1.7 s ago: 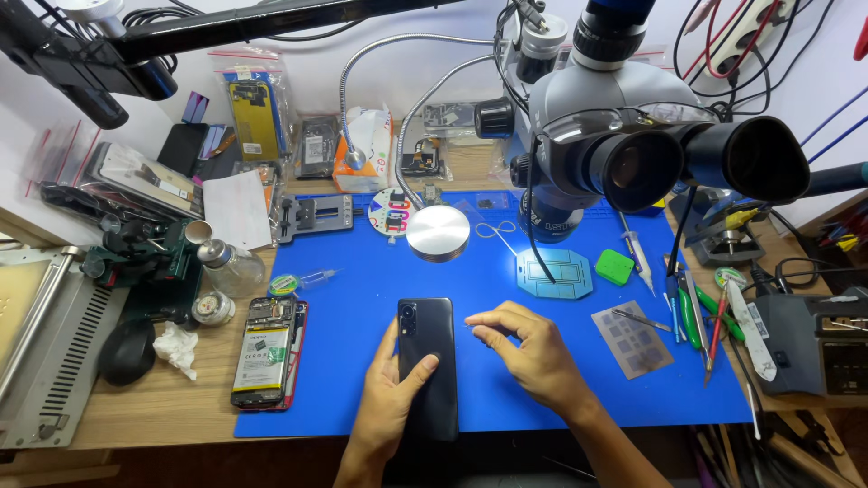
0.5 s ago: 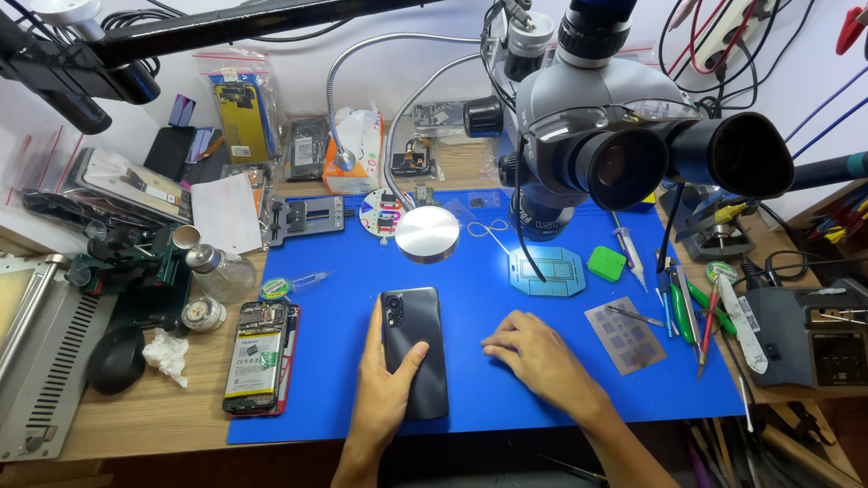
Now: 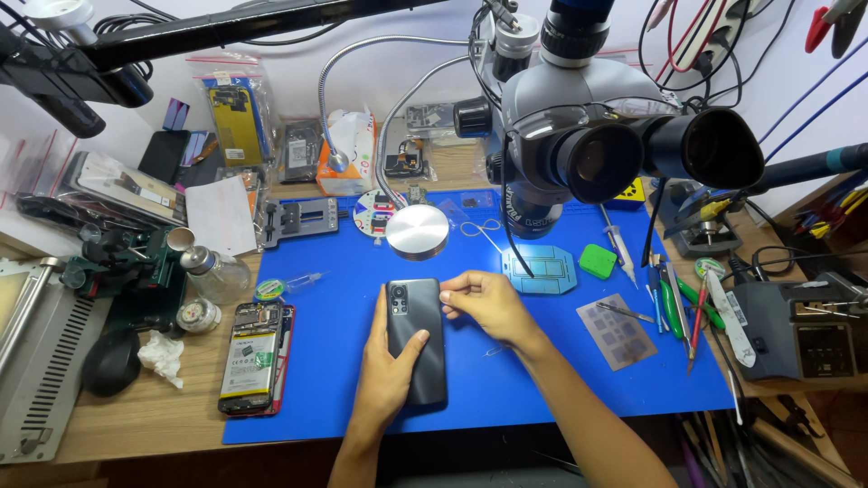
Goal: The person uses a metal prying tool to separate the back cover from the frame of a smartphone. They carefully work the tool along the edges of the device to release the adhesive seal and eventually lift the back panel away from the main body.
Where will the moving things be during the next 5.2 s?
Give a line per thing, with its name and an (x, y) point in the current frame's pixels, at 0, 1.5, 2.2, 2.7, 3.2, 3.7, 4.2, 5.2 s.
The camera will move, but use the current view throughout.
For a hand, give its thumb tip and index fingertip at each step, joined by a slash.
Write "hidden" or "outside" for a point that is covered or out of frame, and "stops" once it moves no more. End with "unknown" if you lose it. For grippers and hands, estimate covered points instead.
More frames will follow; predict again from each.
dark gray smartphone: (416, 342) (385, 328) (382, 331) (384, 334) (385, 336) (435, 367) (401, 333) (399, 329)
thin metal prying tool: (625, 312) (625, 312) (625, 312) (625, 312) (625, 312) (625, 312) (625, 312) (557, 321)
small SIM card tray: (442, 297) (459, 271) hidden hidden hidden hidden hidden hidden
left hand: (425, 339)/(383, 294) (390, 321)/(355, 286) (385, 325)/(353, 291) (388, 327)/(355, 291) (389, 329)/(355, 293) (437, 369)/(426, 308) (390, 337)/(349, 307) (388, 327)/(353, 306)
right hand: (442, 303)/(440, 299) (460, 281)/(458, 280) (440, 287)/(441, 290) (443, 291)/(444, 287) (516, 275)/(532, 286) (463, 340)/(451, 298) (484, 342)/(468, 342) (546, 345)/(548, 335)

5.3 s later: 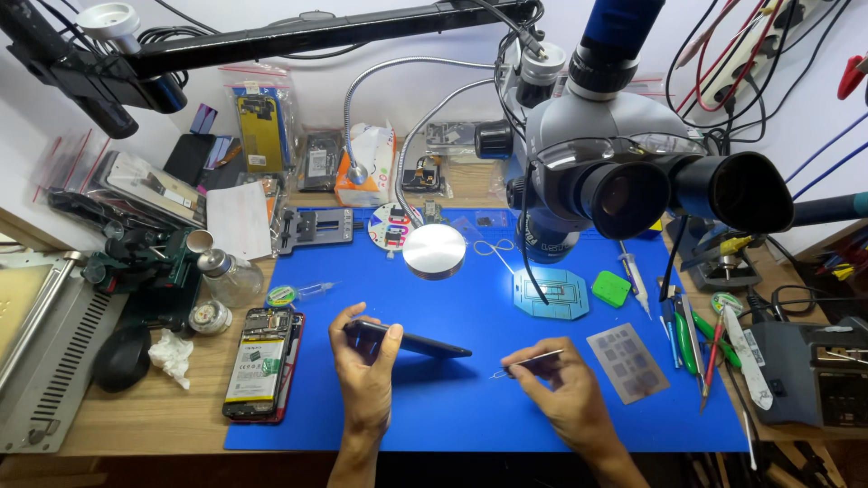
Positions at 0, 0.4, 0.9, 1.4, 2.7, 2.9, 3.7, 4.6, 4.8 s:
dark gray smartphone: (407, 342) (404, 339) (401, 341) (397, 359) (417, 382) (418, 378) (411, 374) (419, 379) (423, 381)
thin metal prying tool: (533, 358) (487, 352) (479, 363) (471, 396) (469, 413) (464, 419) (461, 418) (514, 397) (505, 392)
left hand: (396, 338)/(362, 316) (394, 331)/(365, 313) (392, 333)/(364, 325) (385, 351)/(357, 350) (403, 367)/(383, 363) (413, 367)/(387, 365) (423, 371)/(407, 367) (449, 380)/(420, 368) (452, 382)/(426, 372)
right hand: (514, 378)/(523, 364) (473, 368)/(471, 355) (465, 372)/(464, 363) (457, 388)/(456, 385) (448, 413)/(446, 411) (445, 409)/(443, 407) (439, 404)/(443, 403) (478, 399)/(489, 396) (470, 398)/(483, 394)

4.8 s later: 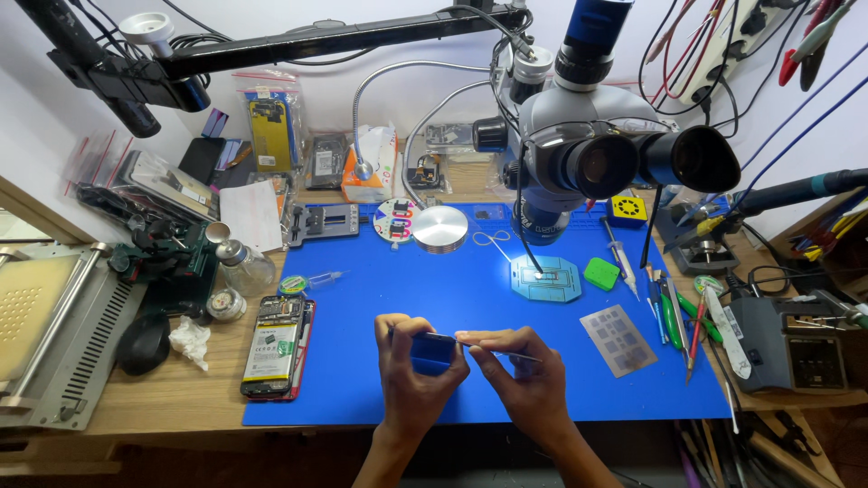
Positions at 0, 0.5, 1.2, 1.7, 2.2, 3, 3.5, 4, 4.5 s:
dark gray smartphone: (431, 351) (431, 349) (436, 343) (436, 341) (418, 348) (439, 354) (440, 355) (452, 357) (440, 354)
thin metal prying tool: (507, 352) (493, 358) (499, 358) (478, 382) (508, 364) (540, 359) (538, 360) (535, 363) (495, 364)
left hand: (458, 353)/(434, 341) (458, 351)/(436, 335) (489, 358)/(428, 313) (464, 349)/(439, 313) (472, 363)/(485, 323) (506, 367)/(486, 363) (506, 364)/(487, 364) (487, 362)/(447, 333) (459, 359)/(439, 348)
right hand: (475, 362)/(487, 358) (473, 364)/(478, 364) (476, 364)/(479, 362) (459, 371)/(461, 367) (490, 367)/(497, 368) (520, 368)/(528, 365) (516, 373)/(520, 367) (517, 376)/(509, 368) (481, 369)/(479, 369)

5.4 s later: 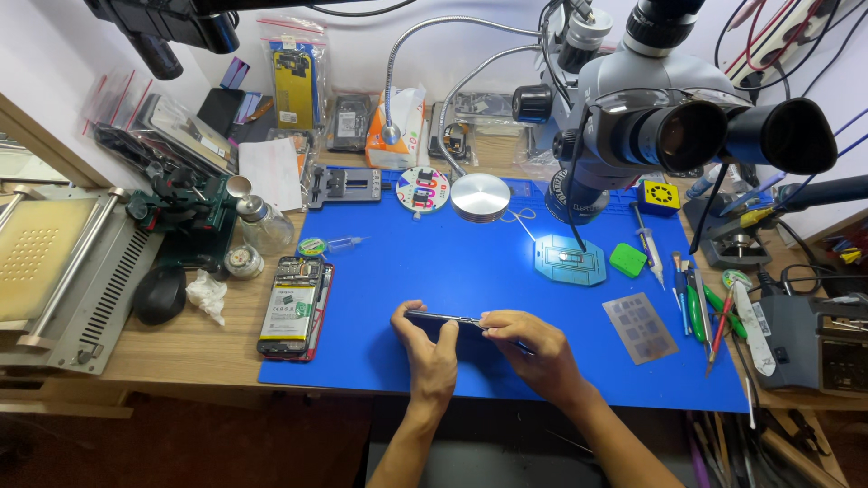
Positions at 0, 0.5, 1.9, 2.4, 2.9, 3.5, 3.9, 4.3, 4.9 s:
dark gray smartphone: (454, 328) (458, 325) (457, 320) (447, 320) (446, 314) (442, 304) (438, 298) (439, 297) (462, 299)
thin metal prying tool: (513, 340) (519, 333) (553, 297) (553, 289) stops
left hand: (449, 333)/(421, 312) (434, 327)/(427, 315) (400, 309)/(416, 302) (389, 300)/(397, 297) (394, 291)/(402, 287) (446, 308)/(390, 263) (473, 333)/(396, 276) (475, 333)/(398, 271) (452, 316)/(423, 274)
right hand: (491, 346)/(490, 345) (497, 343)/(495, 340) (535, 317)/(545, 286) (510, 310)/(475, 305) (511, 293)/(484, 293) (513, 313)/(492, 310) (477, 347)/(472, 318) (482, 340)/(472, 319) (476, 346)/(489, 303)

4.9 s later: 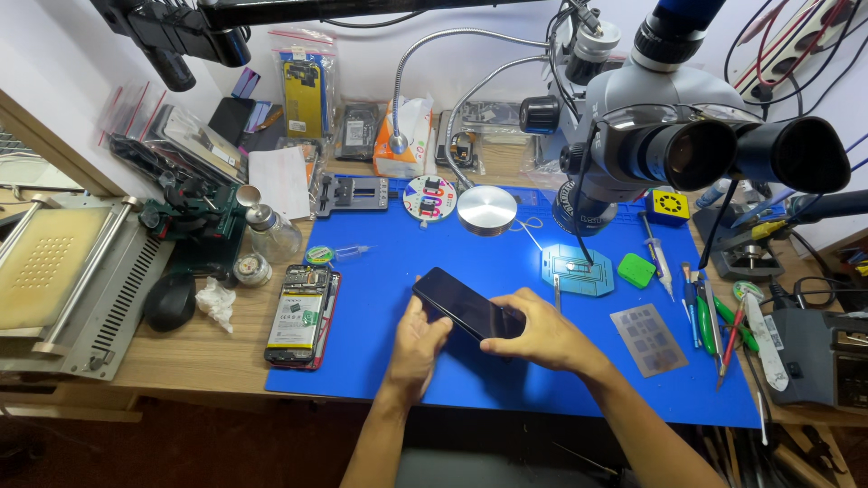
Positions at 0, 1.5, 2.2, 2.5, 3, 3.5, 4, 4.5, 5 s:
dark gray smartphone: (468, 308) (462, 313) (444, 315) (442, 317) (443, 314) (440, 324) (435, 345) (461, 358) (466, 360)
thin metal prying tool: (557, 297) (557, 297) (557, 297) (557, 297) (557, 297) (557, 297) (544, 287) (519, 278) (508, 281)
left hand: (458, 325)/(429, 282) (410, 316)/(409, 299) (398, 300)/(404, 274) (400, 300)/(414, 278) (399, 295)/(464, 298) (396, 295)/(452, 288) (411, 297)/(464, 289) (434, 316)/(494, 334) (449, 318)/(496, 350)
right hand: (481, 356)/(494, 312) (480, 365)/(489, 312) (451, 370)/(465, 314) (451, 362)/(458, 322) (443, 368)/(468, 307) (473, 360)/(480, 326) (537, 308)/(547, 278) (499, 297)/(499, 288) (489, 304)/(491, 301)

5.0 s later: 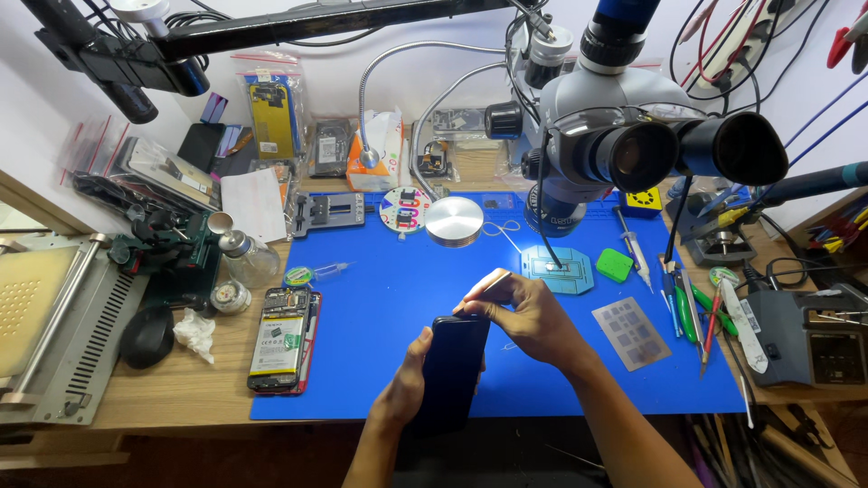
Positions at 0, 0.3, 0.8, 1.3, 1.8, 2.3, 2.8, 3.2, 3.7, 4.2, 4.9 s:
dark gray smartphone: (450, 373) (448, 373) (433, 375) (432, 371) (432, 365) (433, 365) (420, 345) (443, 321) (445, 318) (435, 327) (439, 332)
thin metal prying tool: (483, 291) (478, 294) (464, 322) (459, 279) (459, 278) (459, 277) (509, 301) (513, 310) stops
left hand: (430, 333)/(480, 360) (426, 332)/(479, 374) (414, 333)/(463, 372) (405, 324)/(462, 369) (404, 322)/(463, 359) (404, 320)/(465, 360) (374, 315)/(441, 326) (405, 311)/(419, 297) (430, 327)/(411, 310) (399, 310)/(403, 297) (436, 328)/(411, 287)
right hand: (468, 316)/(470, 313) (464, 317)/(464, 314) (455, 337)/(449, 329) (448, 300)/(447, 296) (455, 318)/(450, 308) (451, 294)/(453, 291) (512, 313)/(504, 303) (473, 348)/(459, 318) (453, 381)/(477, 311) (452, 358)/(442, 332) (461, 352)/(455, 326)

